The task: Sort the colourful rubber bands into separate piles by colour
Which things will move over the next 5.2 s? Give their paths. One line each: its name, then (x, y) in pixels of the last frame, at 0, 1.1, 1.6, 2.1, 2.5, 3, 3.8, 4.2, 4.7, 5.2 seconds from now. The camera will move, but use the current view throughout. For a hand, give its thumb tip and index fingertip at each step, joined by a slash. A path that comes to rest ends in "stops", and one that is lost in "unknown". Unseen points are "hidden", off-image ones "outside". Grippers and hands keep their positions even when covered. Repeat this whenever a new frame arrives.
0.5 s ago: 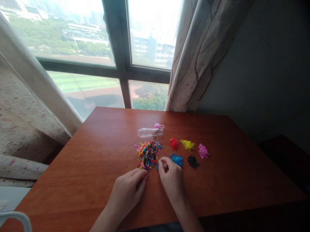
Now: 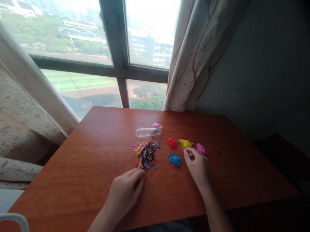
yellow rubber band: (183, 149) (190, 144) hidden hidden hidden hidden hidden hidden hidden hidden
left hand: (142, 178)/(145, 179) (142, 177)/(145, 178) (143, 177)/(145, 178) (151, 173)/(151, 176) (153, 170)/(153, 172) (166, 158)/(165, 162) (143, 165)/(144, 164) (136, 175)/(137, 174) (141, 173)/(143, 174) (141, 173)/(143, 172)
right hand: (186, 151)/(184, 152) (193, 144)/(191, 144) (175, 164)/(171, 164) (166, 172)/(162, 172) (166, 173)/(161, 173) (167, 177)/(164, 183) (166, 177)/(160, 176) (165, 177)/(160, 177) (165, 177)/(160, 177) (151, 177)/(149, 177)

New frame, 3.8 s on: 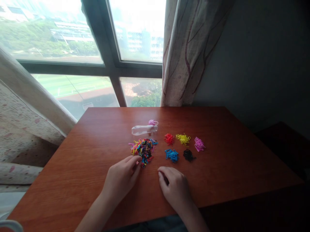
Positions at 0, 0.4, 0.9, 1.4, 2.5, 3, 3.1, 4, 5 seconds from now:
yellow rubber band: hidden (136, 171) (136, 171) (137, 172) (184, 139) hidden hidden hidden hidden
left hand: (139, 163)/(141, 162) (133, 173)/(134, 172) (138, 171)/(141, 171) (138, 170)/(140, 170) (135, 170)/(138, 169) (136, 170)/(138, 169) (136, 170)/(138, 169) (137, 169)/(140, 163) (141, 166)/(143, 163)
right hand: (163, 173)/(157, 173) (163, 173)/(157, 174) (162, 173)/(157, 173) (149, 174)/(146, 174) (190, 139)/(190, 141) (187, 143)/(187, 145) (183, 147)/(183, 149) (163, 171)/(160, 174) (163, 170)/(160, 173)

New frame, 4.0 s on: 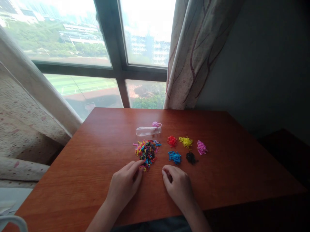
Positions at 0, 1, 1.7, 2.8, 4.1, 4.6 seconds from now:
red rubber band: hidden hidden (147, 167) (147, 169) (171, 137) hidden
left hand: (141, 169)/(144, 164) (145, 166)/(147, 164) (144, 167)/(146, 167) (142, 170)/(144, 169) (168, 137)/(167, 137) (165, 140)/(165, 141)

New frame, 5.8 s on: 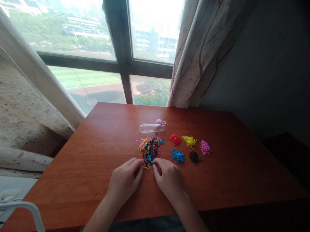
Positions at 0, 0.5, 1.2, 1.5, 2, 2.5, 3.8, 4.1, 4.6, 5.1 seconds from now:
black rubber band: (152, 164) (152, 167) (195, 159) (196, 158) hidden hidden hidden hidden hidden hidden
left hand: (142, 166)/(144, 167) (142, 166)/(144, 165) (142, 166)/(144, 167) (142, 166)/(144, 166) (142, 167)/(144, 168) (143, 172)/(144, 173) (143, 170)/(143, 171) (144, 171)/(145, 171) (144, 171)/(145, 172) (145, 171)/(147, 170)
right hand: (157, 165)/(153, 166) (156, 167)/(154, 170) (196, 160)/(196, 161) (199, 158)/(199, 160) (175, 167)/(172, 171) (168, 171)/(164, 174) (165, 171)/(162, 173) (158, 174)/(154, 175) stops

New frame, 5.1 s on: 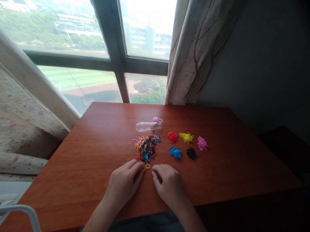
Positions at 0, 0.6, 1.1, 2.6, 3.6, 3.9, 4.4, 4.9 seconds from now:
yellow rubber band: (147, 166) hidden hidden (187, 134) hidden hidden hidden hidden
left hand: (143, 169)/(144, 168) (140, 164)/(141, 163) (144, 163)/(144, 162) (186, 136)/(186, 135) (142, 164)/(144, 163) (141, 164)/(144, 164) (141, 164)/(144, 164) (140, 163)/(142, 161)
right hand: (156, 172)/(152, 174) (156, 172)/(152, 174) (156, 172)/(152, 174) (157, 173)/(153, 175) (157, 169)/(152, 164) (155, 167)/(152, 165) (152, 165)/(151, 168) (157, 164)/(154, 167)

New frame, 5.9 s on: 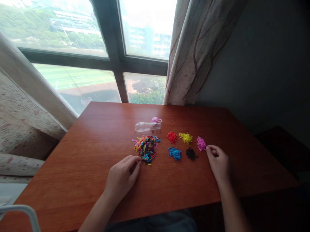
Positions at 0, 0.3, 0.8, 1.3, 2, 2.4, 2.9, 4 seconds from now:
black rubber band: hidden hidden hidden hidden (143, 163) (141, 160) (168, 155) hidden
left hand: (140, 163)/(142, 162) (136, 161)/(138, 160) (141, 162)/(143, 162) (140, 164)/(142, 164) (140, 163)/(140, 164) (139, 162)/(140, 163) (165, 156)/(166, 157) (141, 160)/(143, 160)
right hand: (208, 148)/(208, 148) (188, 157)/(187, 158) (168, 167)/(165, 169) (168, 167)/(164, 168) (168, 167)/(165, 169) (168, 167)/(164, 168) (168, 168)/(165, 172) (167, 167)/(163, 169)

